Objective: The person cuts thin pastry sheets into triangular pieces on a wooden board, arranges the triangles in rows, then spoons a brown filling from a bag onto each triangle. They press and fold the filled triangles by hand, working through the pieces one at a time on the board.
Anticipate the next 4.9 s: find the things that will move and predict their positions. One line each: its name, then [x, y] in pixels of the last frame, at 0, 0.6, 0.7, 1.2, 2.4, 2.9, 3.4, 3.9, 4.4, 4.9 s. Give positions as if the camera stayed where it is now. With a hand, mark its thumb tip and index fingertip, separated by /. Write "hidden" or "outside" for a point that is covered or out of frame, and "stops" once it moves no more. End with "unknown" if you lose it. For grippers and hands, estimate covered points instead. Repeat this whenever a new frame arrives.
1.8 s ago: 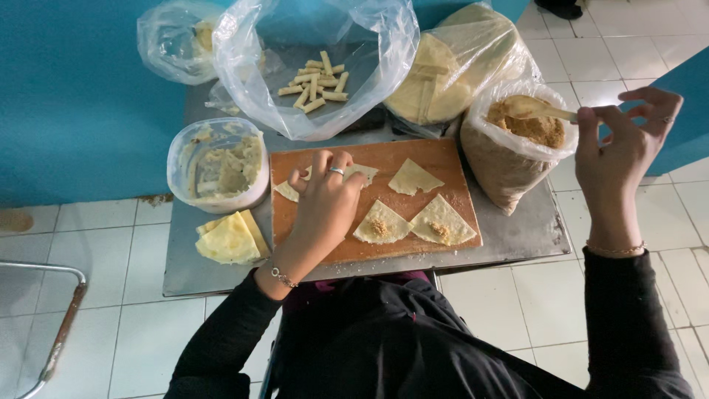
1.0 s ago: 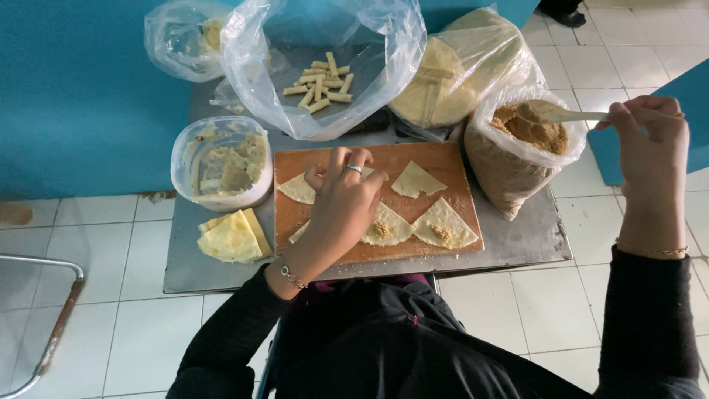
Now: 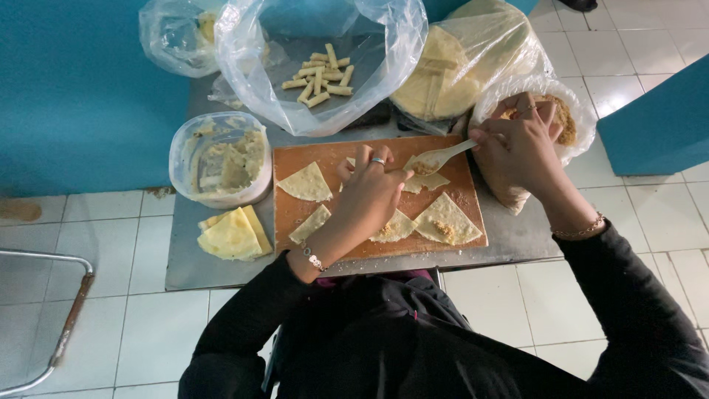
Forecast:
pale plastic spoon: [445, 154] [443, 153] [442, 153] [442, 154] [329, 166] [327, 165] [335, 160] [499, 134] [540, 116] [544, 116]
left hand: [399, 189]/[411, 175] [394, 191]/[417, 165] [393, 192]/[417, 166] [391, 193]/[417, 172] [284, 212]/[311, 181] [284, 211]/[308, 183] [287, 201]/[305, 180] [305, 218]/[296, 223] [285, 234]/[286, 230] [362, 232]/[348, 225]
right hand: [474, 141]/[478, 136] [467, 143]/[473, 140] [466, 144]/[472, 139] [468, 144]/[473, 137] [348, 157]/[352, 153] [345, 157]/[350, 153] [358, 149]/[364, 150] [544, 129]/[542, 137] [570, 119]/[576, 118] [417, 228]/[428, 215]

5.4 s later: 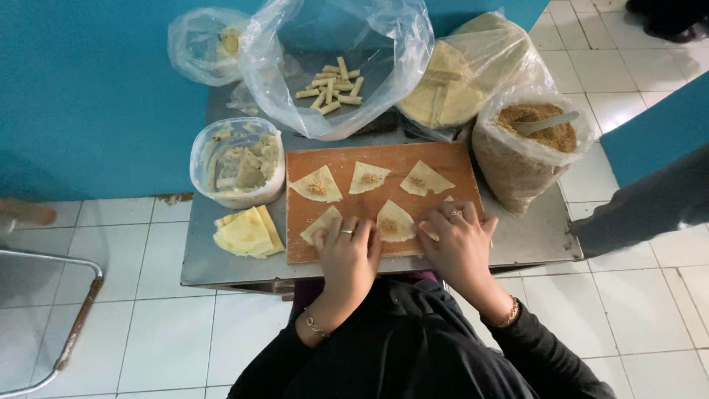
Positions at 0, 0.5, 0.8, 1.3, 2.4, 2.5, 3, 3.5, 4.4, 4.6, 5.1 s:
left hand: [376, 233]/[371, 228] [392, 229]/[392, 215] [391, 230]/[397, 216] [392, 234]/[388, 229] stops
right hand: [418, 229]/[424, 225] [410, 229]/[417, 210] [406, 230]/[414, 201] [420, 231]/[417, 203] [447, 256]/[439, 227] [436, 259]/[430, 231] [416, 267]/[421, 244] [414, 273]/[420, 236] [461, 269]/[456, 255] [440, 273]/[435, 254] [456, 273]/[452, 262]

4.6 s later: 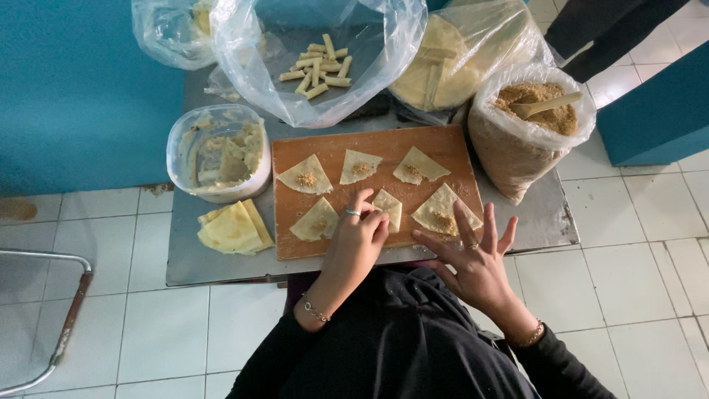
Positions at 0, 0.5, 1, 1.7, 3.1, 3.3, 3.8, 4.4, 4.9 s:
left hand: [387, 224]/[382, 218] [386, 225]/[381, 217] [387, 225]/[385, 218] [383, 227]/[386, 216] [386, 227]/[379, 218] [387, 227]/[379, 218] [382, 217]/[379, 206] [381, 222]/[381, 211] [386, 215]/[382, 203]
right hand: [436, 261]/[430, 241] [452, 260]/[447, 249] [436, 244]/[440, 236] [403, 242]/[391, 223] [404, 227]/[404, 214] [395, 230]/[398, 219] [392, 218]/[396, 209] [397, 218]/[394, 208] [397, 219]/[390, 212]

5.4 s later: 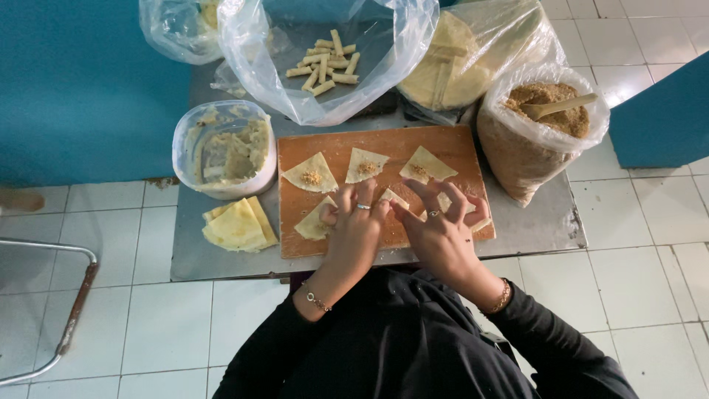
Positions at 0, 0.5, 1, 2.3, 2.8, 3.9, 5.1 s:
left hand: [378, 219]/[386, 202] [373, 216]/[380, 189] [374, 208]/[384, 179] [419, 329]/[444, 318] [401, 297]/[422, 283] [314, 265]/[304, 249] [427, 224]/[421, 217]
right hand: [407, 219]/[393, 206] [400, 220]/[391, 192] [416, 199]/[402, 174] [544, 262]/[550, 226] [496, 294]/[480, 273] [505, 280]/[492, 263] [475, 221]/[485, 214]

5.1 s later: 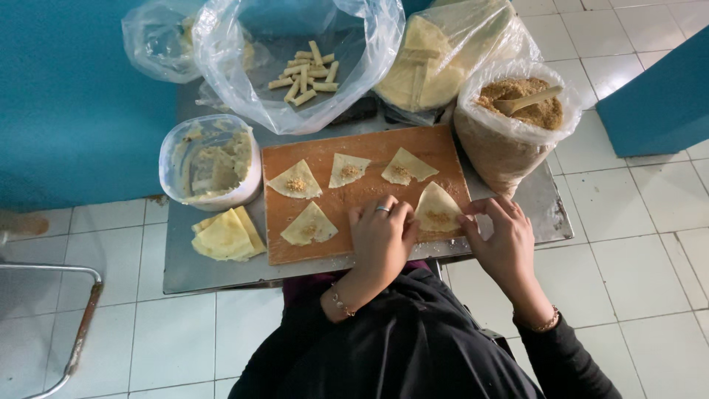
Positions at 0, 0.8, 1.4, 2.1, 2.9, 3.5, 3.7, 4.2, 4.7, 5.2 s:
filled pastry triangle: [438, 209] [436, 202] [437, 208] [435, 201] [434, 198] [436, 197] [436, 196] [434, 197] stops
left hand: [414, 223]/[408, 217] [437, 225]/[439, 209] [437, 238]/[432, 222] [439, 224]/[434, 221] [431, 227]/[438, 210] [425, 223]/[424, 223] [424, 217]/[424, 214] [427, 213]/[422, 209] [422, 217]/[423, 211] [422, 215]/[426, 207]
right hand: [462, 217]/[471, 210] [449, 226]/[457, 194] [454, 236]/[451, 193] [454, 222]/[450, 193] [454, 215]/[444, 205] [444, 218]/[446, 208] [445, 216]/[444, 207] [442, 216]/[441, 208] [446, 213]/[436, 202] [438, 210]/[438, 200]

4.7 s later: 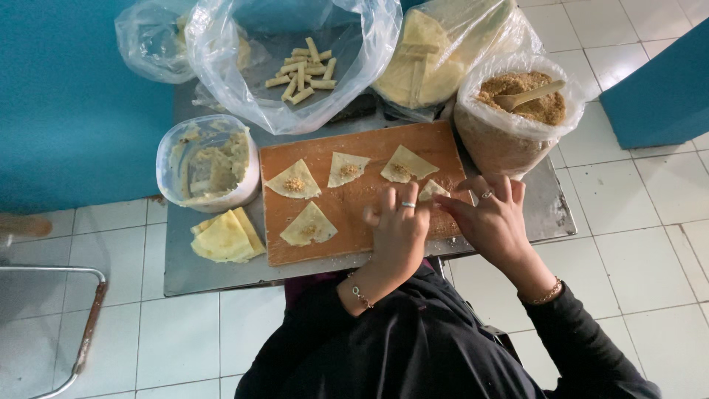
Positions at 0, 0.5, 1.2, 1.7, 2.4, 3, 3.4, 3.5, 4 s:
filled pastry triangle: [433, 193] [432, 190] [433, 187] [438, 179] [440, 177] [440, 170] [444, 170] [450, 168] hidden
left hand: [423, 215]/[424, 209] [422, 213]/[427, 205] [417, 209]/[423, 191] [418, 204]/[426, 176] [416, 200]/[428, 166] [420, 200]/[429, 169] [383, 211]/[388, 194] [384, 211]/[387, 197] [396, 220]/[381, 227]
right hand: [448, 210]/[437, 200] [439, 208]/[439, 197] [453, 211]/[436, 187] [449, 197]/[434, 181] [449, 200]/[434, 180] [445, 185]/[439, 174] [450, 176]/[450, 164] [456, 173]/[456, 161] [533, 208]/[579, 187]

